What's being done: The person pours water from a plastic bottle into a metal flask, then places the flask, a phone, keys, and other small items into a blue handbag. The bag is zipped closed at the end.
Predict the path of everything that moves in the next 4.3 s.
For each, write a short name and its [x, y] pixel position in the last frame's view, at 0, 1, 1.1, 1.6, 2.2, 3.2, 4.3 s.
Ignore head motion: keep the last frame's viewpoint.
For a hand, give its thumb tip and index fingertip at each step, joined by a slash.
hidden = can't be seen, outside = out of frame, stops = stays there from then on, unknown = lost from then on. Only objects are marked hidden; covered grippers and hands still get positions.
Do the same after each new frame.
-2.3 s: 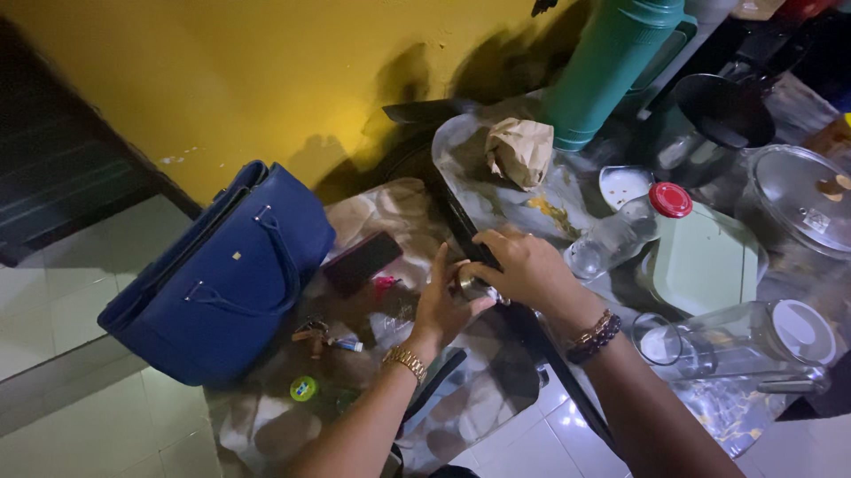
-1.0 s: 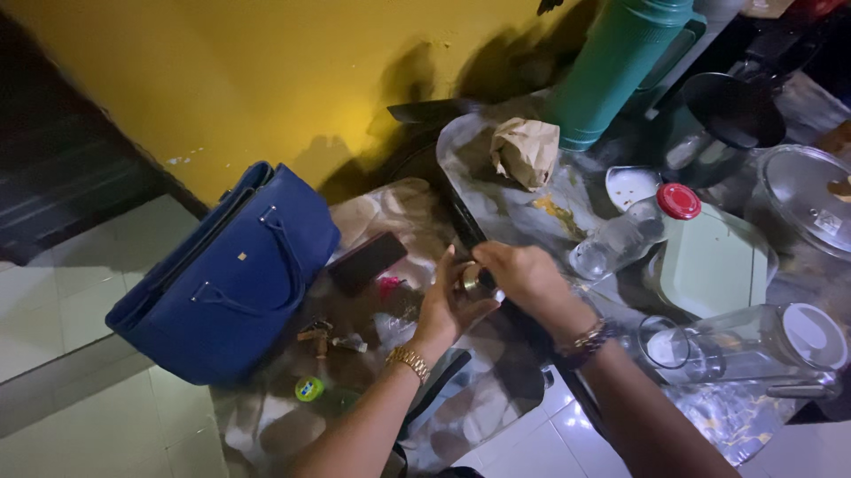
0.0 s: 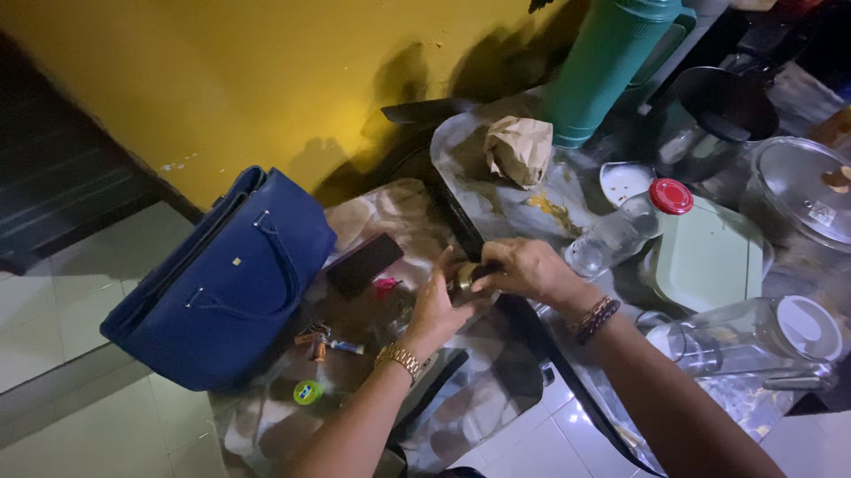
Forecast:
stainless steel flask: [456, 287] [459, 292] [465, 296] [477, 288] stops
grey zip pouch: [432, 385] [432, 385] [432, 385] [423, 395] [439, 374] [426, 355] [426, 355]
clear plastic packet: [392, 325] [392, 325] [392, 325] [392, 325] [392, 325] hidden [354, 318]
left hand: [489, 303]/[448, 243] [443, 329]/[435, 299] [428, 337]/[420, 310] [404, 442]/[400, 417] [364, 430]/[333, 401] [348, 399]/[342, 391] [350, 326]/[343, 327]
right hand: [477, 287]/[490, 264] [479, 282]/[505, 256] [490, 292]/[518, 265] [430, 389]/[453, 392] [454, 369]/[453, 357] [373, 339]/[380, 300] [390, 303]/[389, 296]

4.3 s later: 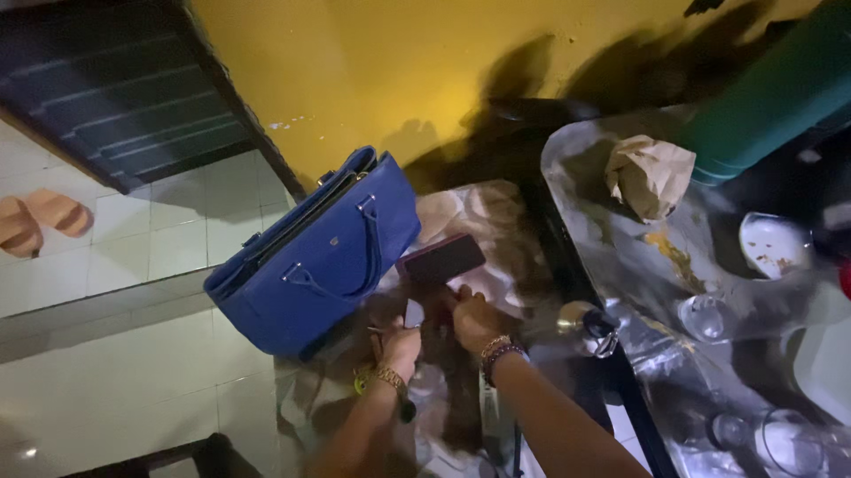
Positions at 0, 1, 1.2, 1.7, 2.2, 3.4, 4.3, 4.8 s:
blue handbag: [316, 255] [316, 255] [316, 255] [316, 255] [341, 257] [296, 361] [298, 362] [300, 348]
small green bottle: [407, 410] [407, 410] [407, 410] [407, 410] [407, 410] hidden [418, 394] hidden
phone in red case: [443, 260] [439, 270] [424, 280] [428, 274] stops
small jar with lime green lid: [362, 381] [380, 368] [379, 372] [373, 376] [373, 376] [373, 376] [373, 376] hidden
clear plastic packet: [415, 315] [434, 333] stops
left hand: [410, 322]/[402, 320] [369, 341]/[369, 337] [366, 355]/[361, 345] [277, 314]/[270, 297] [304, 215]/[286, 218] [237, 366]/[242, 380] [259, 388]/[216, 367] [393, 391]/[390, 363]
right hand: [460, 313]/[458, 304] [448, 269]/[421, 253] [439, 283]/[412, 262] [439, 355]/[422, 333] [400, 399]/[389, 377] [379, 382]/[374, 373] [412, 402]/[421, 380] [430, 360]/[425, 347]

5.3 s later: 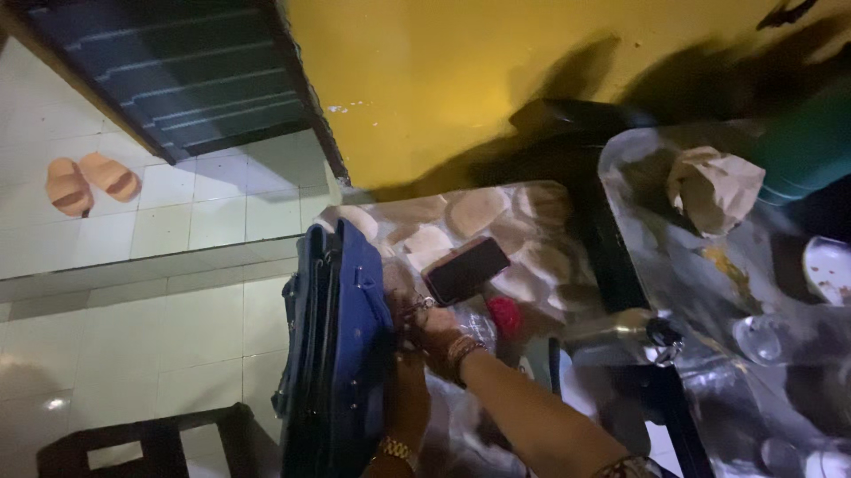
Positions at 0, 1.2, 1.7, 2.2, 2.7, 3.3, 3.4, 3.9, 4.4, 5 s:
grey zip pouch: [545, 369] [545, 369] [545, 369] [545, 369] [545, 369] [545, 369] [545, 369] [545, 369] [545, 369] [526, 387]
phone in red case: [465, 271] [465, 232] [474, 251] stops
bunch of keys: [416, 308] [427, 275] [428, 285] stops
clear plastic packet: [476, 327] [476, 327] [457, 311] [461, 315] [466, 327] stops
left hand: [415, 369]/[406, 347] [434, 297]/[435, 288] [423, 320]/[416, 295] [410, 329]/[405, 301] [457, 387]/[428, 335] [468, 466]/[466, 415] [470, 477]/[465, 424] outside outside [453, 458]/[457, 442]
right hand: [418, 329]/[412, 303] [446, 280]/[439, 230] [457, 321]/[450, 301] [457, 356]/[452, 328] [486, 378]/[476, 353] [469, 390]/[468, 374] [465, 394]/[464, 378] outside/[483, 463] [492, 472]/[485, 454] [536, 415]/[559, 402]

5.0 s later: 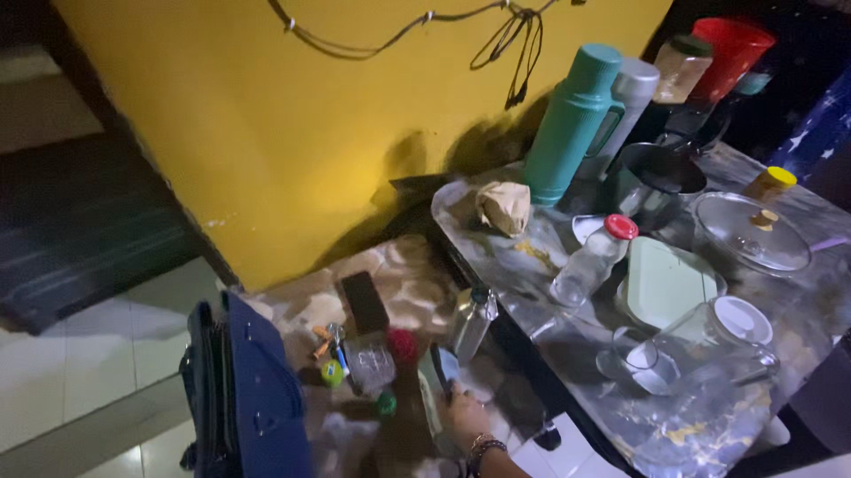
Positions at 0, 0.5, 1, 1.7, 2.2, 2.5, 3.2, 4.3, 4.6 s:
blue handbag: [246, 396] [246, 396] [246, 396] [246, 396] [246, 396] [246, 396] [268, 407] [253, 402] [276, 397]
grey zip pouch: [439, 392] [429, 370] stops
right hand: [437, 394]/[454, 380] [436, 395]/[445, 362] [436, 426]/[440, 383] [423, 426]/[413, 400] [399, 437]/[385, 417] [341, 434]/[336, 416] [246, 367]/[264, 318] [217, 412]/[209, 400] [257, 400]/[240, 375]

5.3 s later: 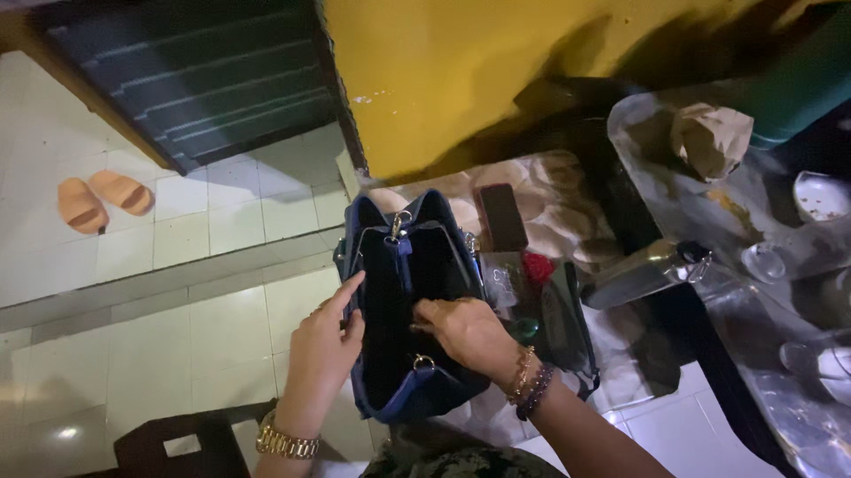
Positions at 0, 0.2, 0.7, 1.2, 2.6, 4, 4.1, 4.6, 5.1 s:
blue handbag: [415, 305] [413, 306] [427, 309] [411, 315] [406, 324] [409, 327] [404, 328] [415, 328] [414, 325]
small green bottle: [524, 329] [524, 329] [524, 329] [524, 329] [524, 329] hidden hidden [523, 327] [428, 307]
left hand: [360, 317]/[361, 273] [354, 317]/[356, 270] [362, 321]/[370, 288] [394, 305]/[394, 295] [389, 282]/[390, 266] [364, 303]/[339, 246] [372, 307]/[346, 247] [398, 319]/[359, 260] [389, 327]/[358, 264]
right hand: [429, 330]/[420, 319] [439, 339]/[425, 327] [440, 341]/[434, 305] [421, 351]/[423, 339] [410, 249]/[413, 235] [487, 318]/[497, 281] [507, 317]/[508, 289] [531, 326]/[524, 315] [445, 326]/[436, 299]

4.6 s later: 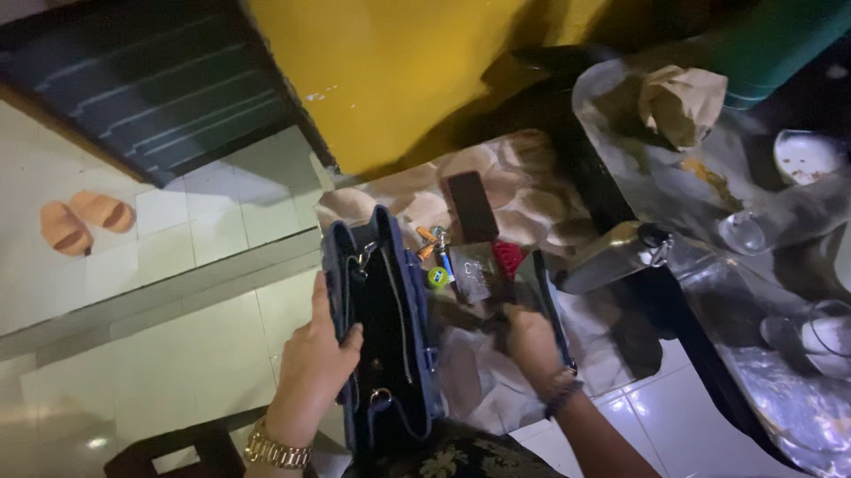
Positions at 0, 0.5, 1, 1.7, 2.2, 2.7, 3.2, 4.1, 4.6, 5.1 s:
stainless steel flask: [610, 258] [610, 258] [610, 258] [610, 258] [610, 258] [610, 258] [610, 258] [591, 256] [448, 274] [440, 377]
black flask cap with carabiner: [653, 239] [653, 239] [653, 239] [653, 239] [653, 239] [653, 239] [653, 239] [747, 222] [521, 264] [478, 382]
blue handbag: [380, 335] [378, 331] [394, 327] [411, 325] [415, 317] [383, 310] [376, 311] [374, 321] [378, 319] [370, 321]
small green bottle: [497, 319] [374, 320] [436, 312] [460, 314] hidden hidden hidden hidden hidden hidden
left hand: [359, 329]/[313, 273] [351, 338]/[313, 277] [331, 335]/[316, 273] [372, 385]/[385, 373] [401, 379]/[410, 366] [369, 375]/[370, 385] [375, 376]/[375, 373] [385, 323]/[387, 310] [386, 346]/[389, 353] [374, 357]/[372, 365]
right hand: [505, 317]/[498, 307] [394, 338]/[382, 311] [465, 330]/[449, 309] [474, 327]/[462, 308] [442, 325]/[443, 323] [390, 271]/[389, 264] [510, 247]/[511, 227] [594, 282]/[656, 233] [423, 322]/[468, 250] [433, 424]/[431, 340]

